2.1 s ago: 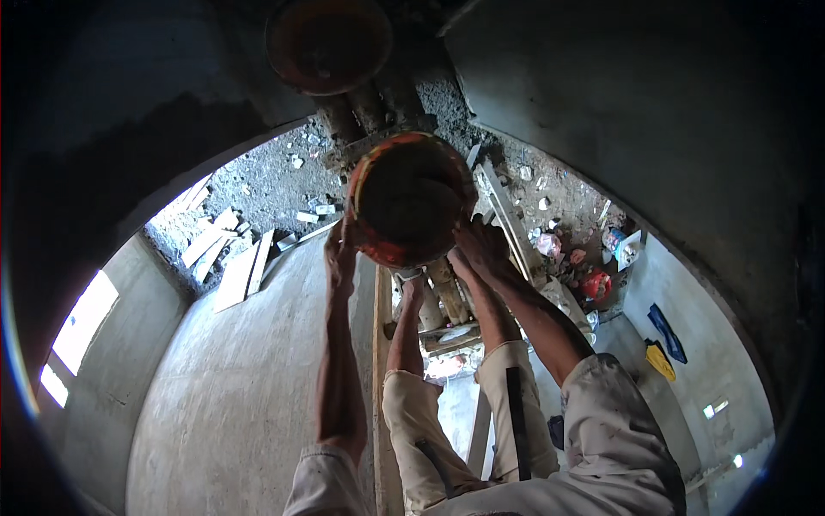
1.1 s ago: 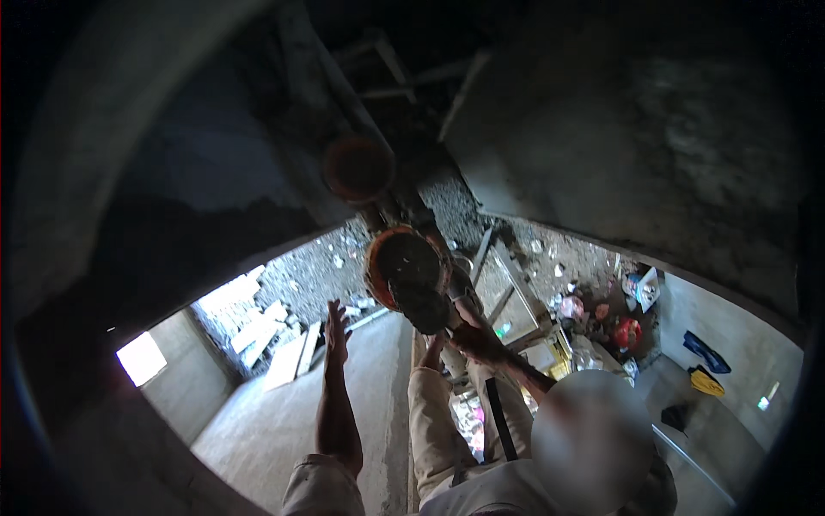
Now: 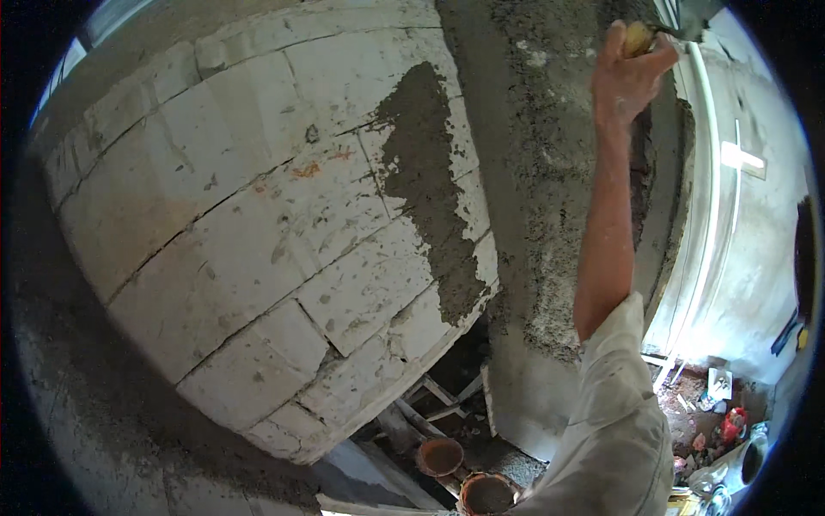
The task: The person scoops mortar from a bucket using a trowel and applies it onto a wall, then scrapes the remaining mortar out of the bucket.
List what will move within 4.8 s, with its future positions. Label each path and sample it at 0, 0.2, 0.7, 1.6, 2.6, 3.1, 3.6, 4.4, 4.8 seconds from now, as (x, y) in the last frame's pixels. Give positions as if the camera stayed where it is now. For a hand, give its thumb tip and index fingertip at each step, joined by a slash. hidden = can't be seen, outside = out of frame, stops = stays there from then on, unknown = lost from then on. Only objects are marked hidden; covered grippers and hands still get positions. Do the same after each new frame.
trowel with wooden handle: (673, 26) (452, 64) (441, 425) (507, 501) (511, 499) (506, 504) (481, 374) (365, 66) (406, 484)
left hand: outside outside outside (473, 506)/(475, 506) (471, 509)/(470, 512) outside (302, 510)/(268, 501) outside outside
right hand: (607, 26)/(652, 41) (390, 122)/(404, 116) (465, 459)/(465, 441) (518, 501)/(514, 496) (529, 493)/(530, 492) (523, 503)/(527, 509) (519, 394)/(498, 399) (336, 128)/(351, 101) (425, 503)/(406, 485)

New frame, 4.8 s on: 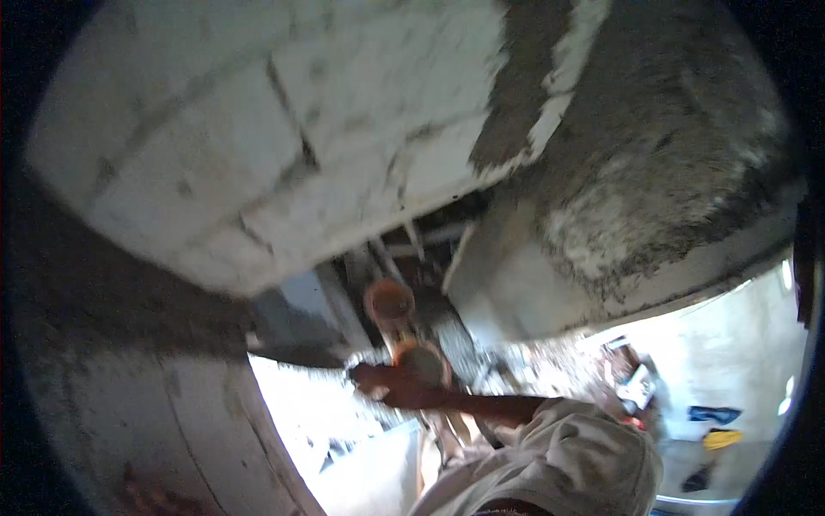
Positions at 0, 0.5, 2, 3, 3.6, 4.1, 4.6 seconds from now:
trowel with wooden handle: (351, 369) (445, 375) (443, 385) (576, 255) (497, 185) (507, 242) (465, 365)
left hand: (156, 486)/(137, 482) (379, 385)/(371, 390) (394, 380)/(403, 386) (138, 488)/(100, 482) (150, 394)/(110, 390) (159, 445)/(122, 437) (314, 391)/(306, 384)
right hand: (366, 398)/(349, 372) (460, 389)/(460, 380) (461, 392)/(460, 388) (586, 296)/(560, 274) (457, 184)/(465, 183) (481, 269)/(479, 271) (468, 379)/(477, 369)

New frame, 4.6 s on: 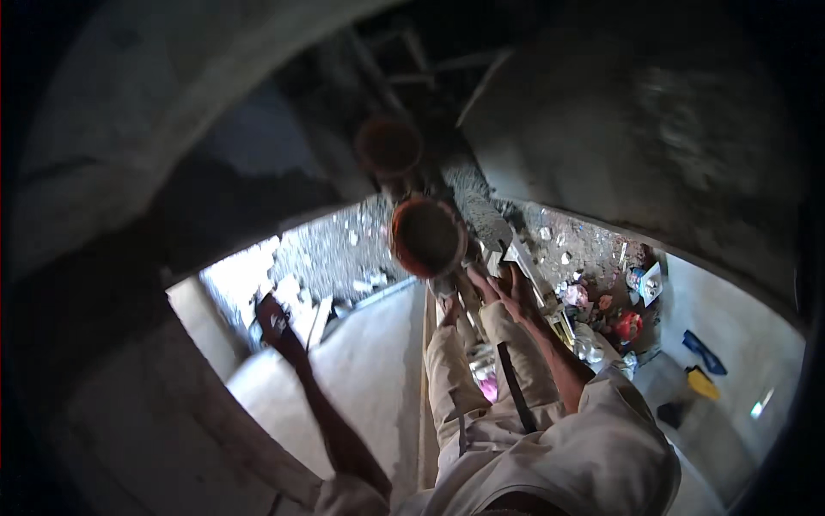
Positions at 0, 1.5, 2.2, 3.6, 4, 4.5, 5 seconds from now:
orange mortar bucket: (428, 236) (446, 256) (443, 308) (393, 347) (446, 334) (444, 326) (415, 313)
trowel with wooden handle: (492, 252) (495, 269) (475, 323) hidden (465, 322) (451, 318) hidden
left hand: (280, 302)/(269, 292) (416, 280)/(412, 280) (392, 344)/(384, 332) (350, 354)/(336, 337) (382, 350)/(371, 330) (381, 342)/(367, 333) (355, 331)/(337, 315)
right hand: (494, 274)/(508, 259) (504, 301)/(511, 287) (513, 345)/(494, 336) unknown

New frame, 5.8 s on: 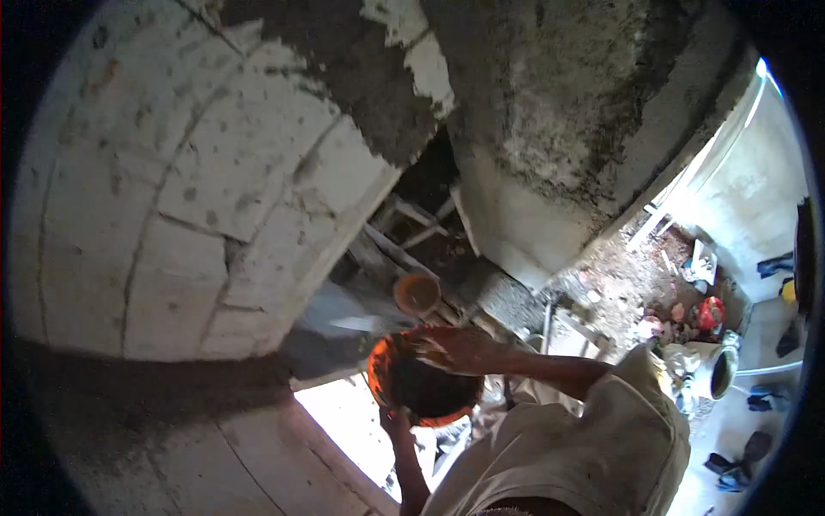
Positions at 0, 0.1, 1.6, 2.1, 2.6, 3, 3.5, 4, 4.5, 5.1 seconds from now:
orange mortar bucket: (424, 378) (424, 372) (417, 367) (428, 386) (444, 362) (444, 344) (429, 349) (397, 396) (420, 364) (431, 336)
trowel with wooden handle: (384, 326) (450, 368) (488, 66) (251, 287) (457, 366) (458, 350) (577, 92) (106, 66) (446, 352) (437, 358)
left hand: (407, 407)/(395, 400) (403, 400)/(393, 395) (401, 395)/(389, 390) (404, 411)/(395, 408) (419, 392)/(408, 377) (420, 374)/(409, 362) (406, 379)/(395, 371) (392, 403)/(379, 400) (400, 391)/(390, 390) (405, 361)/(396, 355)
right hand: (425, 349)/(417, 339) (474, 374)/(470, 360) (421, 97)/(452, 97) (313, 353)/(295, 312) (467, 365)/(469, 376) (474, 354)/(474, 361) (538, 194)/(531, 166) (91, 186)/(109, 140) (475, 363)/(472, 355) (467, 363)/(462, 369)

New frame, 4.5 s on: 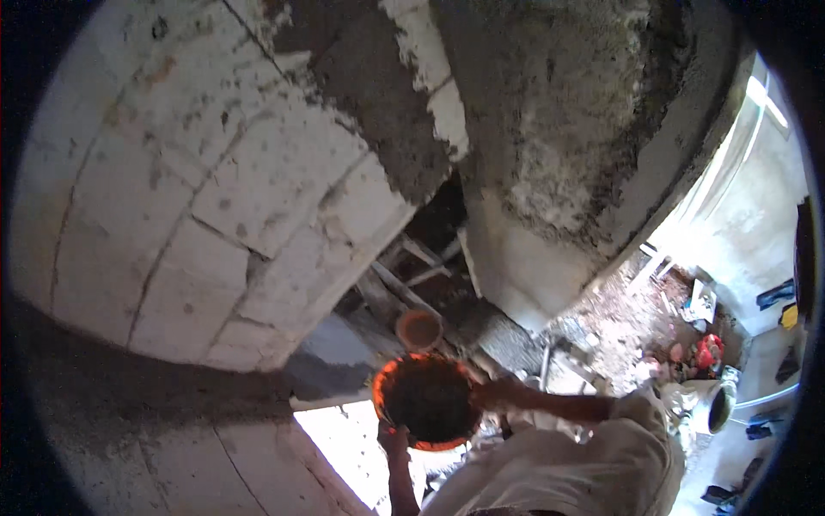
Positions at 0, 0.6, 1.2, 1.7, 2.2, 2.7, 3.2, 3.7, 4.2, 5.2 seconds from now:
orange mortar bucket: (427, 400) (439, 374) (427, 371) (410, 390) (422, 408) (443, 406) (439, 392) (423, 394) (421, 428) (432, 379)
trowel with wooden handle: (454, 390) (445, 395) hidden hidden (447, 371) (472, 413) (442, 390) hidden (101, 379) (445, 378)
left hand: (405, 424)/(395, 422) (412, 396)/(403, 390) (404, 388)/(399, 386) (400, 405)/(392, 403) (404, 430)/(397, 429) (420, 430)/(408, 413) (413, 420)/(403, 413) (400, 417)/(388, 412) (403, 435)/(393, 429) (406, 407)/(394, 392)

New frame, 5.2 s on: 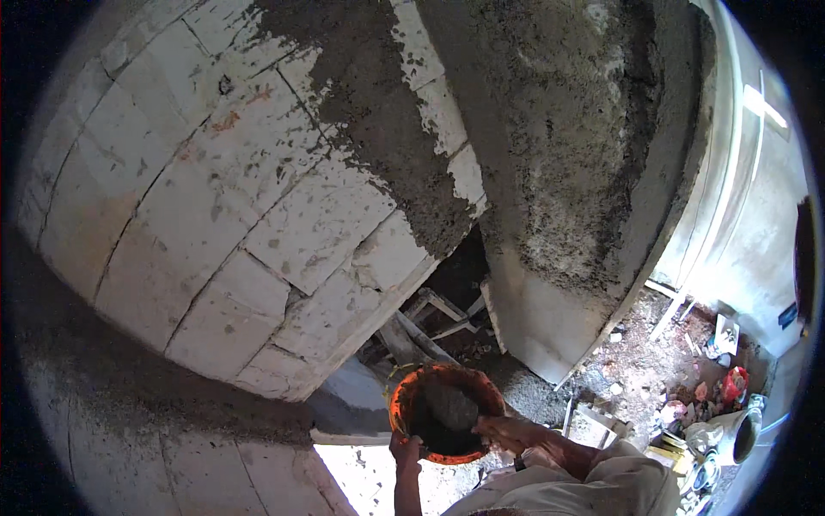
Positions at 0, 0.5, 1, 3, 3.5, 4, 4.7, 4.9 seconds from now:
orange mortar bucket: (446, 413) (445, 415) (424, 469) (436, 425) (442, 424) (464, 424) (458, 405) (449, 403)
trowel with wooden handle: (458, 409) (615, 94) (89, 296) (231, 113) (467, 398) (476, 443) (499, 261) (683, 21)
left hand: (419, 438)/(409, 423) (414, 441)/(404, 430) (407, 467)/(392, 453) (407, 444)/(398, 434) (413, 437)/(406, 433) (433, 438)/(423, 421) (428, 420)/(418, 420) (422, 419)/(414, 413)
right hand: (482, 419)/(474, 429) (538, 121)/(566, 120) (152, 375)/(147, 326) (246, 185)/(248, 164) (500, 409)/(503, 404) (501, 450)/(516, 453) (549, 314)/(527, 316) (647, 61)/(653, 49)

